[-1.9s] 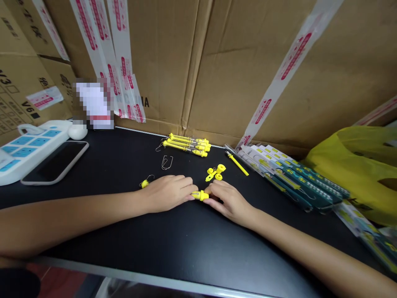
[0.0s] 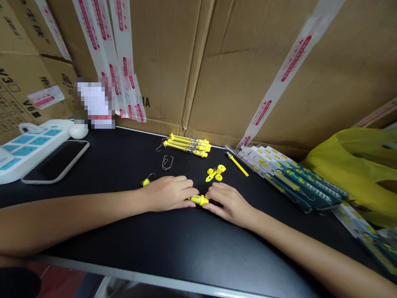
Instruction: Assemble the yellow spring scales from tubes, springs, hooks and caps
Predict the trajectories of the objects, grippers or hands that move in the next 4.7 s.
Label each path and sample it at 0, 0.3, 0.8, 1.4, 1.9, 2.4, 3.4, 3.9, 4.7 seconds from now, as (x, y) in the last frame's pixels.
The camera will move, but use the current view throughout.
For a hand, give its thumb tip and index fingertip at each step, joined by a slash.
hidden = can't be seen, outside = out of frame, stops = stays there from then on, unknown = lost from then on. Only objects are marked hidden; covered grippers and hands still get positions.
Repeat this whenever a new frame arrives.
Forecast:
yellow spring scale tube: (174, 192) (174, 191) (176, 179) stops
small yellow adjusting nut: (207, 201) (207, 201) (205, 187) stops
yellow tube end cap: (199, 199) (199, 199) (198, 185) stops
small metal hook: (152, 175) (152, 175) (153, 166) stops
left hand: (194, 204)/(196, 195) (195, 204)/(196, 194) (194, 188)/(197, 181) stops
right hand: (203, 206)/(208, 204) (205, 205)/(208, 205) (202, 191)/(203, 191) (204, 187)/(202, 186) (203, 192)/(205, 185) (202, 190)/(202, 185) (205, 192)/(203, 190) (204, 190)/(205, 187) (204, 190)/(203, 186)

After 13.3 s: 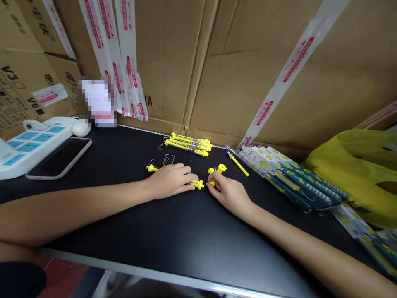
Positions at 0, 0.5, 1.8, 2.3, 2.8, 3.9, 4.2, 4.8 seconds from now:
yellow spring scale tube: (176, 176) (175, 177) (178, 186) (178, 188) (178, 182) (176, 184) (178, 185) (179, 192)
small yellow adjusting nut: (212, 183) (221, 177) (223, 179) (228, 173) (223, 172) stops
U-shaped metal wire handle: (195, 183) (194, 184) (191, 202) (197, 195) (201, 182) (201, 192) (202, 195) (202, 207)
yellow tube end cap: (198, 185) (198, 184) (195, 203) (202, 197) (204, 183) (203, 187) (204, 190) (205, 202)
small metal hook: (153, 161) (151, 163) (150, 160) (151, 169) (149, 173) (149, 171) stops
left hand: (195, 187)/(196, 180) (194, 188)/(196, 181) (194, 193)/(194, 186) (191, 196)/(191, 190) (194, 188)/(195, 178) (195, 191)/(194, 182) (196, 195)/(196, 185) (200, 207)/(193, 195)
right hand: (209, 184)/(210, 184) (217, 178)/(221, 180) (217, 182)/(224, 184) (224, 173)/(232, 175) (217, 179)/(226, 191) (200, 199)/(198, 201) (206, 201)/(206, 200) (208, 201)/(199, 199)

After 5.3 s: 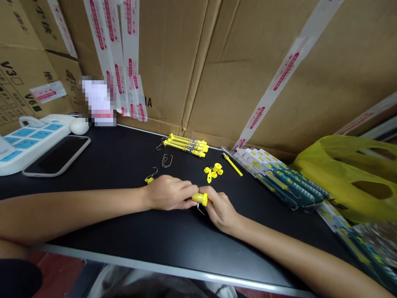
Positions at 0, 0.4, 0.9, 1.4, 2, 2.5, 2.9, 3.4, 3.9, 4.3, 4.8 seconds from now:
yellow spring scale tube: (177, 190) (177, 184) (176, 185) (173, 186) (170, 187) (168, 186) (166, 183) stops
U-shaped metal wire handle: (201, 209) (203, 193) (203, 194) (200, 195) (199, 196) (200, 193) (199, 196) (206, 184) (171, 159) stops
yellow tube end cap: (201, 199) (203, 185) (201, 185) (199, 185) (197, 186) (198, 182) (194, 181) (191, 185) (191, 186) (192, 186) (195, 187)
small metal hook: (154, 171) (154, 173) (153, 174) (149, 176) (147, 177) (141, 175) stops
left hand: (197, 202)/(192, 193) (198, 190)/(193, 183) (196, 192)/(189, 187) (193, 191)/(187, 186) (192, 191)/(187, 187) (190, 187)/(187, 185) (189, 186)/(184, 181) (187, 189)/(182, 184) (187, 189)/(183, 187) stops
right hand: (203, 199)/(195, 197) (203, 185)/(200, 184) (202, 185)/(197, 184) (199, 184)/(195, 183) (196, 185)/(192, 186) (196, 184)/(194, 184) (195, 184)/(196, 187) (202, 173)/(199, 174) (174, 157)/(168, 149) (185, 162)/(180, 166) (197, 194)/(195, 185)

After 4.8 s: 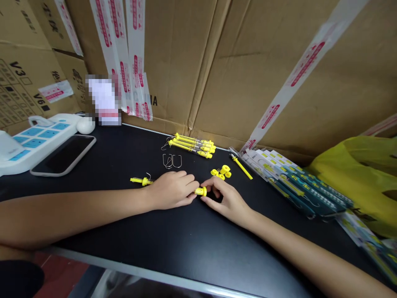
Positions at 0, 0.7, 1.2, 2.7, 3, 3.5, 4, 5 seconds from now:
yellow spring scale tube: (171, 186) (167, 185) (167, 185) (174, 185) (188, 188) (188, 189) (191, 177) (200, 180)
yellow tube end cap: (202, 191) (209, 185) (211, 184) (235, 178) stops
left hand: (195, 193)/(191, 190) (194, 192)/(192, 188) (191, 192)/(188, 187) (194, 193)/(189, 189) (199, 200)/(200, 198) (199, 202)/(199, 199) (198, 185)/(193, 166) (195, 178)/(194, 176)
right hand: (203, 198)/(202, 188) (210, 187)/(208, 182) (210, 187)/(207, 180) (225, 179)/(236, 175) (209, 186)/(204, 194) (203, 206)/(198, 196) (212, 193)/(210, 192) (222, 192)/(213, 184)

